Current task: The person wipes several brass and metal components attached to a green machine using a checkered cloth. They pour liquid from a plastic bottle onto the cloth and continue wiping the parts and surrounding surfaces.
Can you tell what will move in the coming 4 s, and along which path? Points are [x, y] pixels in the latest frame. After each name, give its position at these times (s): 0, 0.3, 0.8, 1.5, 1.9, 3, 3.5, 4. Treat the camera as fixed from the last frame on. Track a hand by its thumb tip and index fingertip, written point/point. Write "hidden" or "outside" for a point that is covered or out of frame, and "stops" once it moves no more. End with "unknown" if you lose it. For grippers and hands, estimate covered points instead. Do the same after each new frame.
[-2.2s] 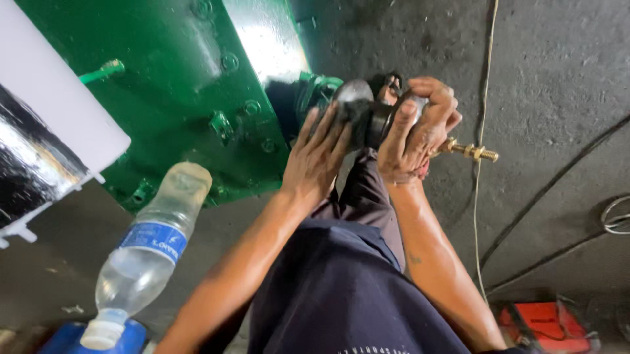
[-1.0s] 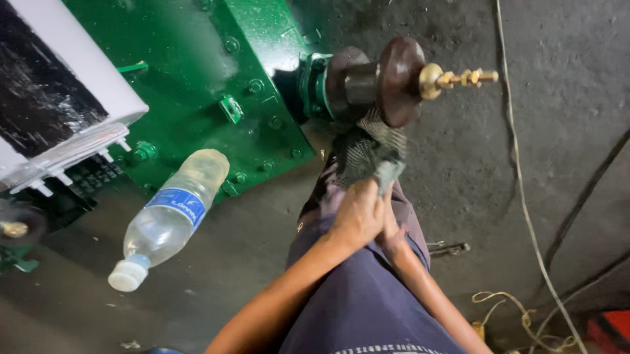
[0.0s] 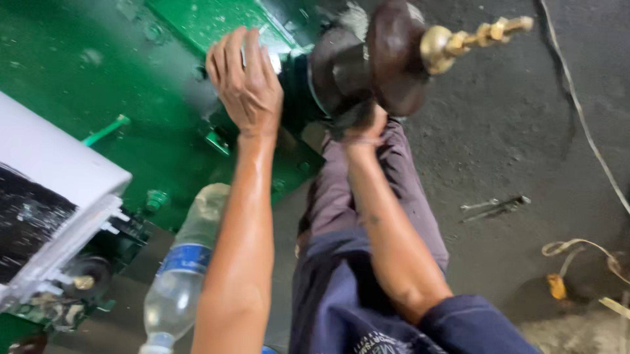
checkered cloth: [349, 120] [361, 129] [361, 135] outside [343, 39] [348, 2] [353, 13] [423, 150]
left hand: [262, 45]/[252, 29] [263, 46]/[251, 35] [263, 52]/[250, 44] [278, 87]/[261, 75] [284, 90]/[263, 78] [293, 81]/[267, 66] [294, 68]/[265, 54] [279, 60]/[256, 50]
right hand: [354, 84]/[356, 78] [377, 75]/[379, 70] [369, 94]/[371, 86] [352, 83]/[345, 58] [340, 95]/[329, 71] [359, 69]/[339, 35] [354, 44]/[339, 19] [454, 161]/[445, 143]

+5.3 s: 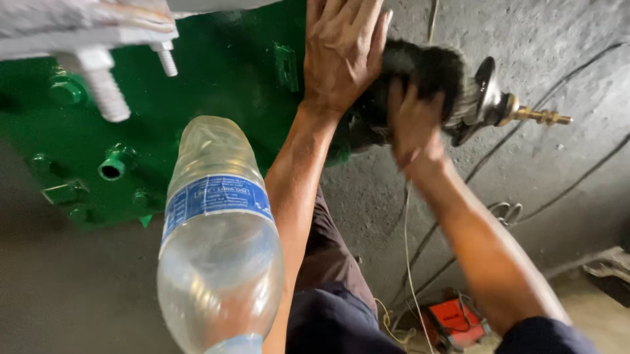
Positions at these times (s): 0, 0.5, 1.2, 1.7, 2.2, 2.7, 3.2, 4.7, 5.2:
checkered cloth: [423, 79] [423, 42] [390, 176] [393, 239] [449, 222] [391, 218] [375, 94] [381, 124] [390, 63]
right hand: [391, 126]/[399, 69] [399, 121]/[413, 60] [384, 193]/[408, 163] [404, 230]/[413, 219] [449, 258]/[458, 223] [398, 233]/[396, 217] [420, 205]/[432, 174] [469, 38]/[461, 28] [476, 40]/[467, 31]

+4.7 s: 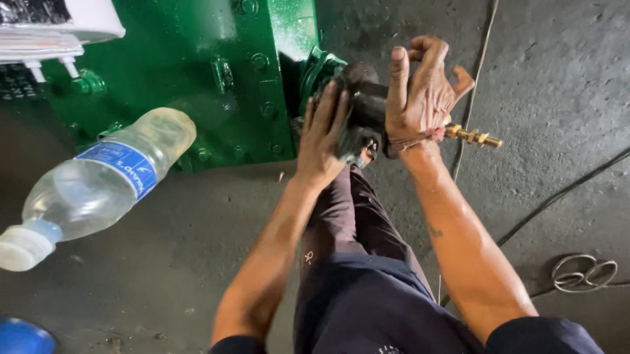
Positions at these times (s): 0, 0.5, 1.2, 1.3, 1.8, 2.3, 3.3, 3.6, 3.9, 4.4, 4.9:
checkered cloth: [346, 133] [363, 76] [342, 118] [362, 92] [342, 198] [326, 137] [375, 78] [354, 186] [373, 165] [378, 109] [336, 165]
left hand: [360, 112]/[352, 68] [366, 92]/[351, 57] [353, 106]/[332, 79] [353, 92]/[342, 65] [350, 208]/[349, 188] [297, 116]/[297, 91] [299, 28]/[298, 1] [303, 29]/[304, 3] [306, 34]/[309, 9] [313, 41]/[315, 15] [327, 155]/[325, 140]
right hand: [400, 54]/[418, 43] [402, 56]/[419, 46] [405, 62]/[424, 46] [408, 62]/[428, 43] [370, 197]/[374, 192] [369, 137]/[371, 127] [366, 110]/[366, 107] [399, 171]/[393, 153] [400, 167]/[402, 160] [379, 126]/[368, 131] [359, 163]/[347, 161]

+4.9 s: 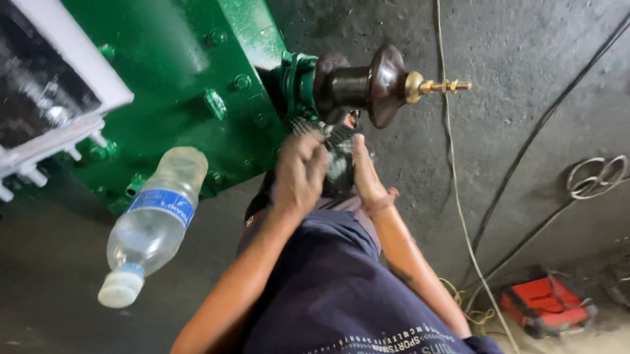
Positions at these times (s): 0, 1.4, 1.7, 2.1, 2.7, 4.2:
checkered cloth: [333, 149] [340, 64] [334, 82] [340, 54] [323, 60] [366, 89]
left hand: [322, 143]/[316, 130] [335, 85]/[315, 75] [335, 77]/[314, 70] [330, 68]/[312, 62] [315, 66]/[309, 62] [347, 73]/[352, 68]
right hand: [352, 141]/[340, 143] [345, 16]/[359, 21] [343, 15]/[364, 18] [348, 18]/[360, 7] [340, 42]/[356, 43] [347, 60]/[364, 60]

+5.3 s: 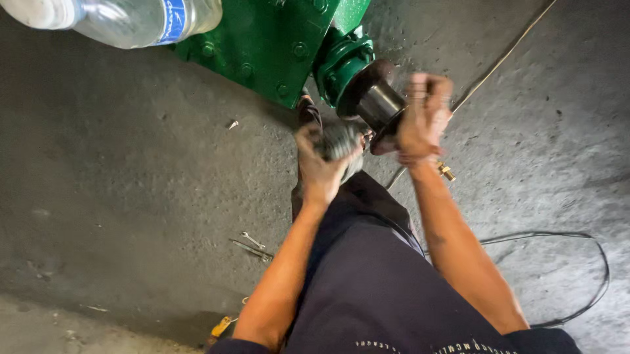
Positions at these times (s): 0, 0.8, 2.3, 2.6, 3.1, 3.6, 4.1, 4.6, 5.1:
checkered cloth: [338, 146] [350, 108] [384, 99] [387, 98] [360, 124] [373, 142] [378, 144] [400, 105] [377, 145]
left hand: [355, 148]/[321, 122] [365, 94]/[382, 92] [363, 104]/[389, 94] [350, 121]/[380, 99] [348, 150]/[350, 135] [381, 129]/[377, 142] [376, 128]/[371, 140] [370, 152]/[382, 165] [386, 160]/[382, 157]
right hand: [417, 79]/[424, 88] [546, 188]/[528, 170] [336, 152]/[351, 147] [462, 162]/[458, 158] [371, 130]/[380, 131] [373, 153]/[372, 150] [363, 152]/[374, 167] [358, 153]/[377, 169] [367, 159]/[389, 170]

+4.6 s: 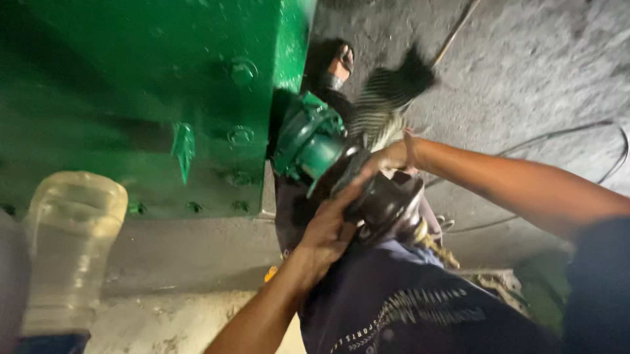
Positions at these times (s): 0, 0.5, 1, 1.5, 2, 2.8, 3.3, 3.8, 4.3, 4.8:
checkered cloth: [382, 113] [364, 171] [351, 179] [329, 136] [349, 127] [333, 108] [302, 209] [325, 221] [344, 177] [319, 177]
left hand: [358, 190]/[375, 186] [378, 204]/[373, 184] [357, 214]/[351, 200] [366, 145]/[365, 127] [345, 132]/[348, 108] [329, 146]/[331, 127] [311, 236]/[311, 236] [312, 260]/[317, 228] [330, 236]/[345, 213] [319, 239]/[330, 227]
right hand: [345, 198]/[370, 188] [356, 197]/[383, 184] [359, 202]/[363, 182] [342, 142]/[350, 104] [348, 124]/[327, 80] [316, 123]/[328, 67] [467, 234]/[465, 229] [353, 195]/[380, 172] [347, 162]/[396, 102] [320, 165]/[396, 99]

